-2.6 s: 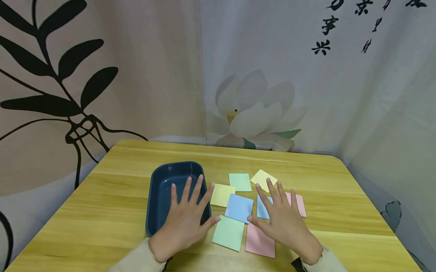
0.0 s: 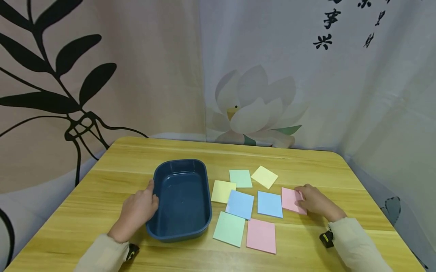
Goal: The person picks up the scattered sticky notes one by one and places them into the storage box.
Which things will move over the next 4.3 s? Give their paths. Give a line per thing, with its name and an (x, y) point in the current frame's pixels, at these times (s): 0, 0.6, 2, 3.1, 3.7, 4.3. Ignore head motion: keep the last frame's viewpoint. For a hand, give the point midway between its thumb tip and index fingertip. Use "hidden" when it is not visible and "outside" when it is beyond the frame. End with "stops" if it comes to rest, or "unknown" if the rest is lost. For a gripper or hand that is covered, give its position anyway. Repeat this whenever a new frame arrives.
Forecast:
pink sticky note pad: (294, 201) (294, 202) (297, 200) (264, 184) (232, 182) (204, 188)
right hand: (291, 196) (294, 198) (299, 194) (266, 175) (232, 173) (205, 179)

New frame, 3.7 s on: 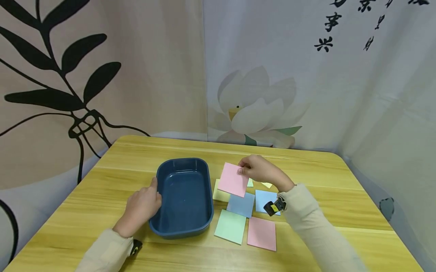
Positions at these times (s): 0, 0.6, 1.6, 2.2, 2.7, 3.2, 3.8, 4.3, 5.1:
pink sticky note pad: (234, 180) (207, 186) (186, 208) (181, 216) stops
right hand: (234, 171) (207, 177) (185, 197) (177, 204) (180, 206) (181, 201) (181, 205) (187, 192) (237, 190)

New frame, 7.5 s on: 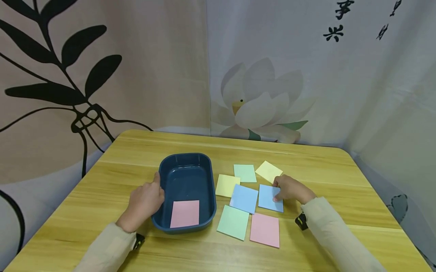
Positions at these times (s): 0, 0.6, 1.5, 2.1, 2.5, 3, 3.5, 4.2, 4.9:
blue sticky note pad: (270, 198) (271, 198) (272, 193) (259, 182) (242, 177) (213, 179) (193, 189) (185, 205) (183, 214)
right hand: (270, 194) (273, 191) (276, 182) (263, 170) (246, 163) (216, 165) (195, 174) (184, 189) (185, 198)

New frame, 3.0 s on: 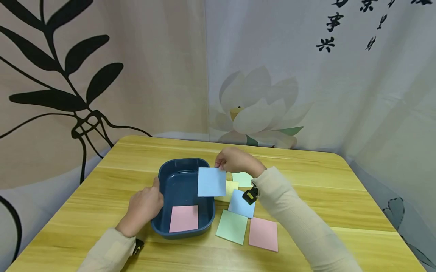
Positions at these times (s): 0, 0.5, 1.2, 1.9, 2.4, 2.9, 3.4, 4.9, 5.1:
blue sticky note pad: (212, 182) (192, 193) (184, 208) (183, 218) stops
right hand: (215, 169) (194, 178) (184, 193) (184, 202) (186, 203) (185, 205) (182, 205) (249, 203) (255, 210)

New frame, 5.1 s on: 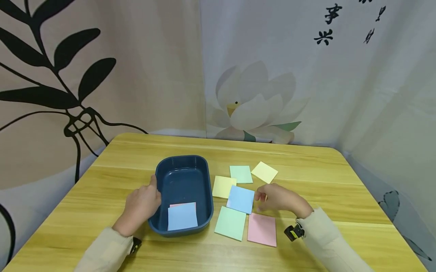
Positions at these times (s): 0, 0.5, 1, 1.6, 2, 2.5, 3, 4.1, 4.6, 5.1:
pink sticky note pad: (262, 230) (262, 230) (262, 230) (262, 230) (264, 227) (264, 228) (267, 223) (237, 191) (218, 185) (199, 186)
right hand: (253, 206) (258, 221) (260, 225) (260, 225) (260, 221) (260, 219) (262, 211) (235, 179) (214, 172) (195, 173)

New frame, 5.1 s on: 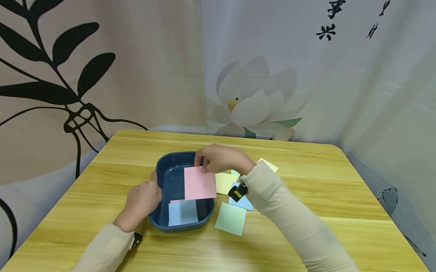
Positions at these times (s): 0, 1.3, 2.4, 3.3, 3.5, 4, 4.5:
pink sticky note pad: (200, 183) (182, 203) (184, 210) stops
right hand: (196, 169) (176, 189) (183, 196) (180, 198) (179, 199) (186, 192) (211, 184)

